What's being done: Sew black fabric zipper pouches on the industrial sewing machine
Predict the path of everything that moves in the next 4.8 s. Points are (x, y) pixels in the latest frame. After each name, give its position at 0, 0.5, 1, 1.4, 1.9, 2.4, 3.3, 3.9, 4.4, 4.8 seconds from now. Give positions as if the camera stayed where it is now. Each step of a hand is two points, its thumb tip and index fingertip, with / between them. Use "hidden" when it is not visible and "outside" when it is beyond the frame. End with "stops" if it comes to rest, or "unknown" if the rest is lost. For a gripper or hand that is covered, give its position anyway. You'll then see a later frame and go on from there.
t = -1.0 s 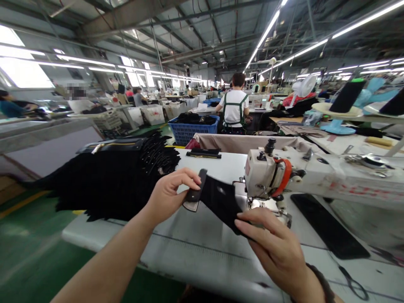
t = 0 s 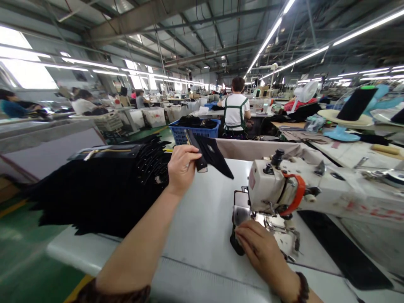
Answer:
black fabric zipper pouch: (101, 164) (101, 164) (106, 167) (101, 166) (130, 202) (191, 275) outside (232, 294) (228, 287) (230, 289)
left hand: (196, 155)/(201, 158) (210, 183)/(213, 175) (114, 158)/(119, 145) (112, 152)/(109, 145) unknown
right hand: (241, 236)/(234, 235) (234, 248)/(229, 254) (235, 248)/(229, 250) (239, 246)/(234, 248) unknown

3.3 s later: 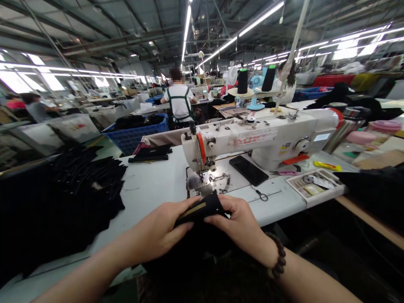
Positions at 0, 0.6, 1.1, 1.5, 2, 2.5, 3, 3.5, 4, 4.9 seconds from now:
black fabric zipper pouch: (193, 234) (183, 224) (180, 221) (181, 222) (182, 222) (182, 223) (183, 225) (170, 219) (172, 217) (174, 216)
left hand: (191, 225)/(205, 203) (186, 196)/(184, 203) (181, 192)/(181, 201) (181, 194)/(179, 205) (185, 190)/(186, 197) (186, 190)/(187, 199) (187, 193)/(187, 202) (185, 186)/(181, 192) (190, 186)/(189, 193) (190, 184)/(188, 188)
right hand: (204, 220)/(203, 217) (191, 199)/(197, 203) (187, 194)/(189, 197) (188, 193)/(190, 198) (189, 194)/(188, 198) (187, 195)/(191, 199) (189, 195)/(193, 201) (195, 195)/(194, 191) (201, 202)/(195, 203) (199, 198)/(199, 201)

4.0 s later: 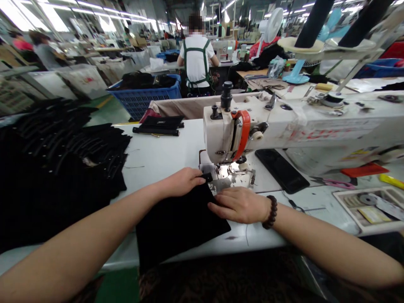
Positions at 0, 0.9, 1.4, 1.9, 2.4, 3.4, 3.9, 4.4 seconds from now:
black fabric zipper pouch: (180, 217) (182, 209) (198, 186) stops
left hand: (205, 180)/(202, 187) (203, 173)/(200, 176) unknown
right hand: (219, 208)/(210, 206) (214, 194)/(212, 196) (226, 183)/(223, 187) (225, 186)/(222, 191) stops

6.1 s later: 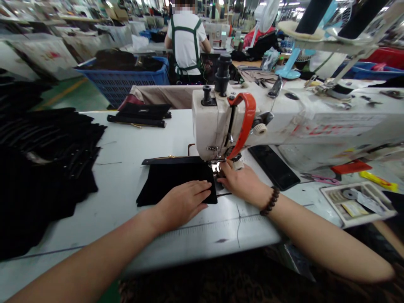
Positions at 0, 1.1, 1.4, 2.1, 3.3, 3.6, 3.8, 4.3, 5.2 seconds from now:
black fabric zipper pouch: (177, 179) (177, 177) (177, 177) (178, 179) (178, 177) (177, 176) (177, 173) (174, 163) (171, 153)
left hand: (207, 203)/(211, 193) (205, 198)/(210, 191) (212, 199)/(214, 196) (213, 203)/(215, 199) (206, 204)/(213, 201) (204, 203)/(212, 199) (204, 199)/(212, 195) (202, 185)/(210, 182) (200, 169)/(208, 167)
right hand: (219, 176)/(219, 167) (219, 212)/(215, 200) (219, 213)/(218, 204) (225, 212)/(227, 208) (219, 207)/(220, 206) (221, 206)/(217, 203) (221, 203)/(215, 198) (220, 190)/(213, 184) (216, 182)/(211, 173)

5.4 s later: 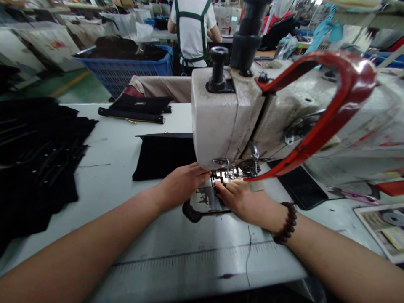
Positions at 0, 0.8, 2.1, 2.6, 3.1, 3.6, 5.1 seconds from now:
black fabric zipper pouch: (169, 156) (169, 156) (195, 238) (193, 227) (194, 235) (194, 233) (190, 219)
left hand: (204, 178)/(213, 174) (202, 177)/(211, 175) (179, 234)/(177, 209) outside/(220, 286) outside/(221, 299) outside outside/(217, 277)
right hand: (221, 194)/(215, 182) (219, 193)/(216, 184) (226, 202)/(214, 189) (240, 246)/(222, 228) outside/(235, 292) outside/(235, 301) outside/(227, 276)

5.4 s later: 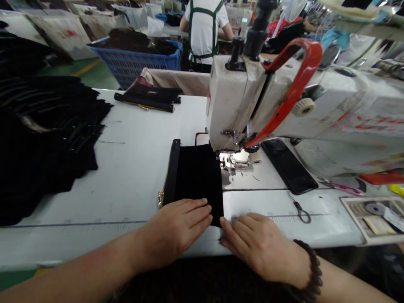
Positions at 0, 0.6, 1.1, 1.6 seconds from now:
black fabric zipper pouch: (194, 181) (193, 160) (194, 150) (192, 138)
left hand: (203, 226)/(213, 219) (203, 197)/(213, 195) (205, 182)/(215, 180) (206, 171)/(214, 169)
right hand: (223, 242)/(219, 223) (219, 214)/(216, 197) (217, 195)/(216, 180) (218, 183)/(218, 167)

